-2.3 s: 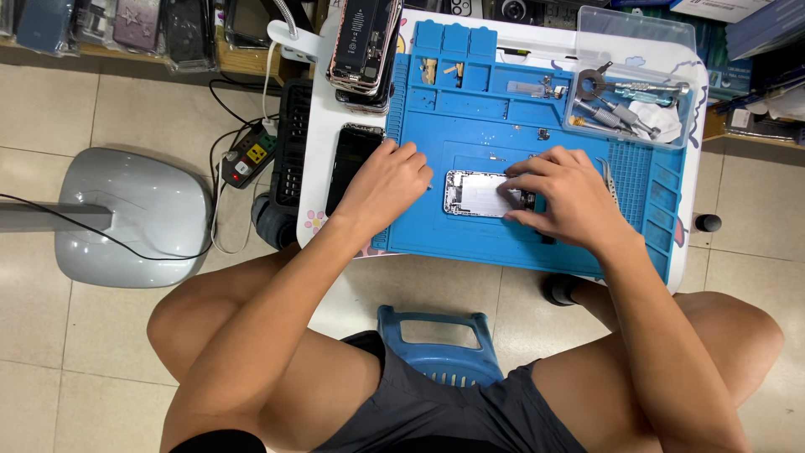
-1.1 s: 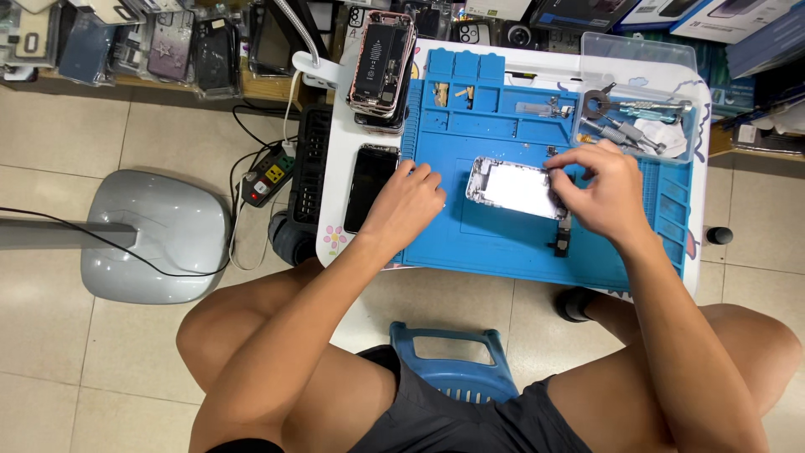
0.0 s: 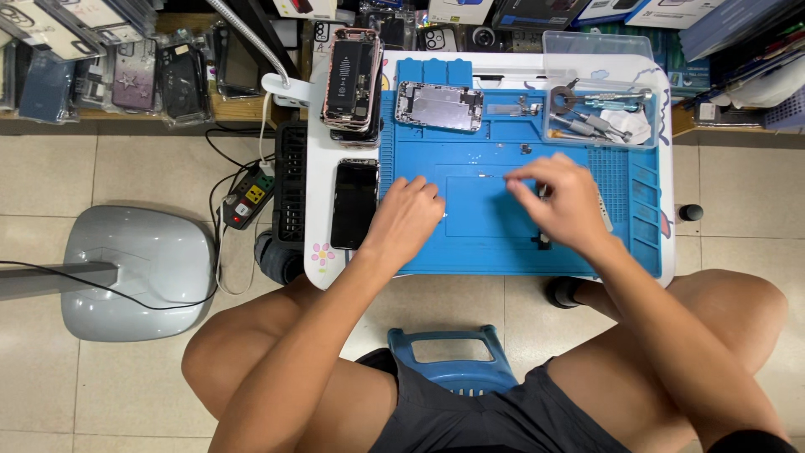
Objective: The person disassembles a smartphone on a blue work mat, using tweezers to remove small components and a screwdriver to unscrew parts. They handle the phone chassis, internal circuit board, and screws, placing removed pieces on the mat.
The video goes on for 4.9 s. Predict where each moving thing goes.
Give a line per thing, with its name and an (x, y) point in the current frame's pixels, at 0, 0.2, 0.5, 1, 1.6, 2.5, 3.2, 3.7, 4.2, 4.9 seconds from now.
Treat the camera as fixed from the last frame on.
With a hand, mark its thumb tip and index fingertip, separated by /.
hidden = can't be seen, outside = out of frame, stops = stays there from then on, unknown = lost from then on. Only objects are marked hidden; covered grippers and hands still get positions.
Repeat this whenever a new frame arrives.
curved metal tweezers: (602, 209) (602, 209) (602, 209) (602, 209) (602, 209) (634, 190) (578, 219) (575, 222) (570, 222) (565, 216)
small silver metal part: (444, 215) (471, 213) (502, 209) (507, 212) (503, 208) (506, 208) (510, 213) (513, 217) (511, 218) (500, 215)
left hand: (428, 210)/(427, 219) (463, 211)/(459, 218) (501, 213)/(505, 208) (503, 212)/(511, 203) (500, 217)/(503, 209) (501, 214)/(511, 210) (503, 219)/(511, 210) (505, 226)/(511, 216) (502, 227)/(508, 217) (496, 226)/(498, 216)
right hand: (513, 180)/(506, 178) (505, 216)/(497, 211) (506, 208)/(500, 204) (511, 212)/(512, 205) (580, 179)/(580, 176) (640, 189)/(631, 171) (548, 219)/(552, 209) (553, 220)/(551, 217) (548, 222)/(548, 219) (546, 215)/(544, 214)

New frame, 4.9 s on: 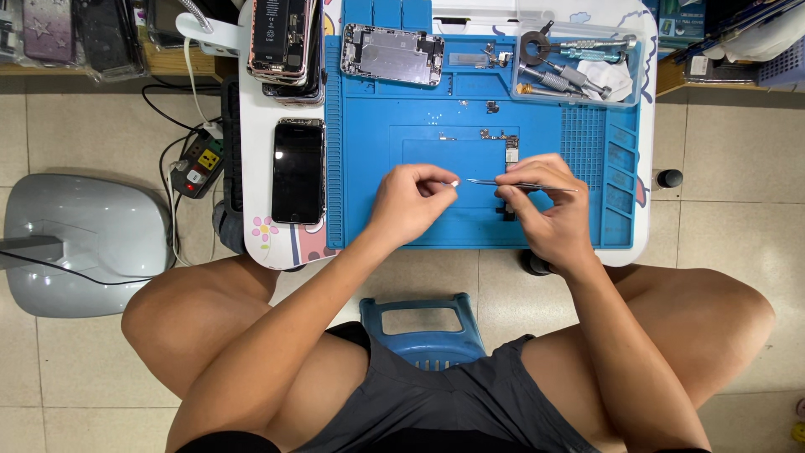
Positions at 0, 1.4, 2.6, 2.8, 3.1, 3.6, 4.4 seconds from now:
curved metal tweezers: (522, 185) (482, 197) (429, 213) (430, 215) (432, 215) (517, 192) (506, 203)
small silver metal part: (454, 184) (405, 148) (393, 162) (390, 165) (392, 170) (408, 184) (430, 203)
left hand: (450, 196)/(454, 184) (395, 153)/(401, 151) (398, 154)/(407, 152) (398, 157)/(408, 155) (401, 161)/(410, 160) (427, 182)/(428, 186) (421, 201)/(419, 199)
right hand: (500, 185)/(498, 183) (471, 194)/(466, 189) (418, 211)/(414, 208) (418, 211)/(413, 208) (420, 211)/(414, 209) (496, 185)/(492, 180) (486, 196)/(481, 193)

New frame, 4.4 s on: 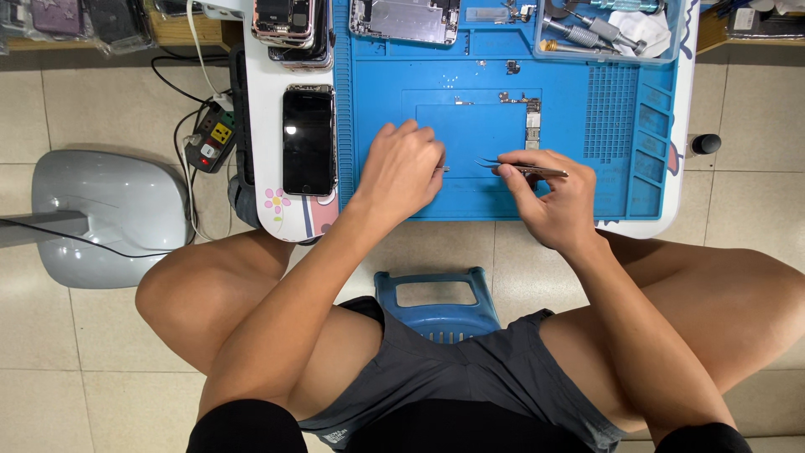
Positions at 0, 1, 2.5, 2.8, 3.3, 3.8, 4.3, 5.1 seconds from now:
curved metal tweezers: (526, 169) (513, 150) (437, 179) (439, 179) (442, 181) (487, 163) (523, 174) (515, 198)
small silver metal part: (444, 169) (428, 178) (398, 181) (398, 181) (398, 181) (398, 181) (435, 174) (434, 173)
left hand: (436, 170)/(434, 168) (433, 177)/(427, 174) (397, 185)/(404, 156) (397, 186)/(404, 156) (398, 187)/(407, 155) (426, 187)/(424, 158) (432, 177)/(429, 172) (426, 176)/(421, 178)
right hand: (504, 162)/(499, 159) (491, 147)/(487, 142) (430, 180)/(425, 177) (433, 179)/(428, 178) (436, 182)/(430, 179) (467, 161)/(464, 162) (499, 171)/(500, 170) (498, 197)/(497, 192)

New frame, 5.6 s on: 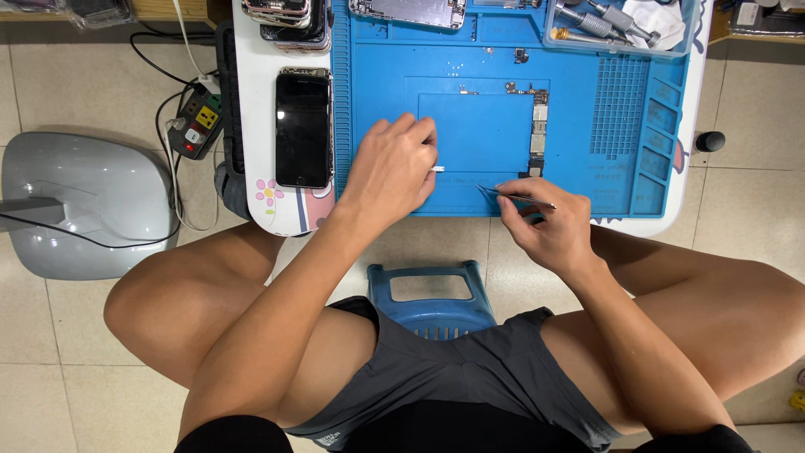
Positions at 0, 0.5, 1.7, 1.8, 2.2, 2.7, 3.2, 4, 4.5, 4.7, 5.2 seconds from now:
silver phone chassis: (407, 8) (407, 8) (407, 8) (407, 8) (407, 8) (407, 8) outside outside (473, 131) (463, 124) (459, 124)
curved metal tweezers: (518, 198) (519, 198) (464, 192) (465, 193) (462, 193) (569, 166) (748, 121) (679, 141) (651, 132) (648, 130) (650, 113)
left hand: (427, 170)/(424, 171) (427, 169)/(424, 170) (431, 169)/(423, 167) (431, 168)/(423, 166) (431, 170)/(424, 166) (439, 128)/(439, 120) (442, 40)/outside (454, 30)/outside (493, 167)/(501, 130) (485, 157)/(495, 121) (481, 156)/(494, 115)
right hand: (504, 195)/(501, 190) (502, 195)/(500, 190) (470, 179)/(465, 173) (472, 179)/(466, 173) (468, 179)/(465, 174) (536, 141)/(544, 138) (650, 112)/(638, 95) (604, 148)/(625, 106) (598, 156)/(602, 124) (602, 150)/(605, 123) (637, 90)/(634, 79)

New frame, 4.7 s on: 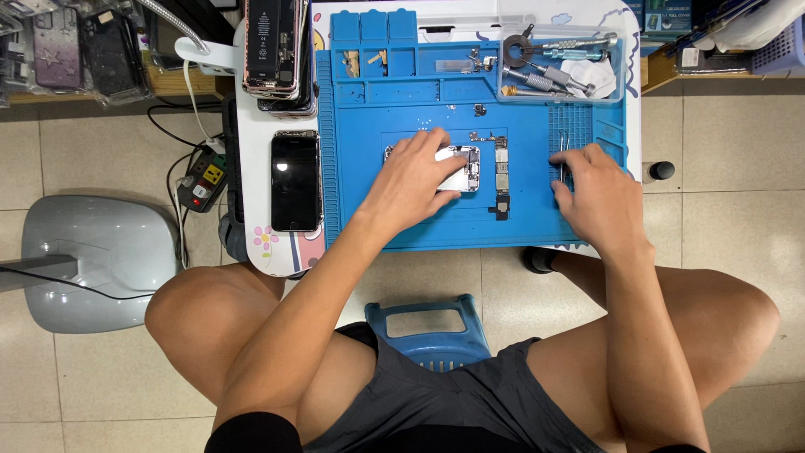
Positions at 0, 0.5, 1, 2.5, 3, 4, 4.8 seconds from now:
curved metal tweezers: (563, 167) (555, 152) stops
light blue precision screwdriver: (572, 54) (572, 54) (572, 54) (595, 44) (565, 141) (490, 164) (488, 170)
left hand: (455, 195)/(460, 165) (453, 195)/(461, 159) (434, 177)/(447, 172) (439, 181)/(462, 167) (450, 185)/(458, 176) (453, 184)/(458, 185) (453, 183)/(458, 184)
right hand: (557, 184)/(557, 161) (573, 133)/(571, 124) (571, 85)/(577, 77) (614, 53)/(620, 39) (558, 136)/(565, 132) (478, 165)/(487, 158) (482, 163)/(487, 161)

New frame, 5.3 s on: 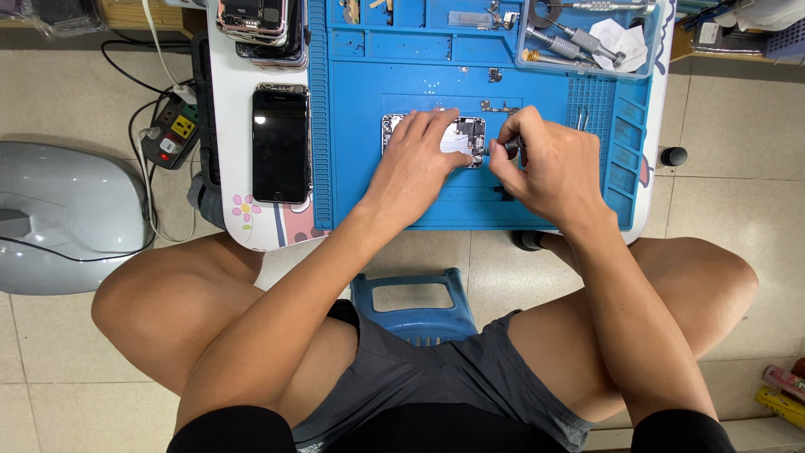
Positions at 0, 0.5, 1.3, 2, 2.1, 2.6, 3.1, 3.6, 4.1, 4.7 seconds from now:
left hand: (461, 159)/(467, 160) (454, 164)/(462, 156) (450, 166)/(449, 154) (608, 292)/(626, 286) (580, 289)/(570, 288) (492, 242)/(489, 192) (499, 237)/(475, 183) (493, 234)/(476, 186) stops
right hand: (498, 141)/(507, 139) (485, 138)/(490, 132) (495, 138)/(496, 126) (499, 123)/(508, 123) (500, 129)/(503, 123) (496, 133)/(495, 119) (494, 141)/(496, 130) (490, 145)/(498, 132) (497, 160)/(494, 145) (497, 154)/(497, 132)

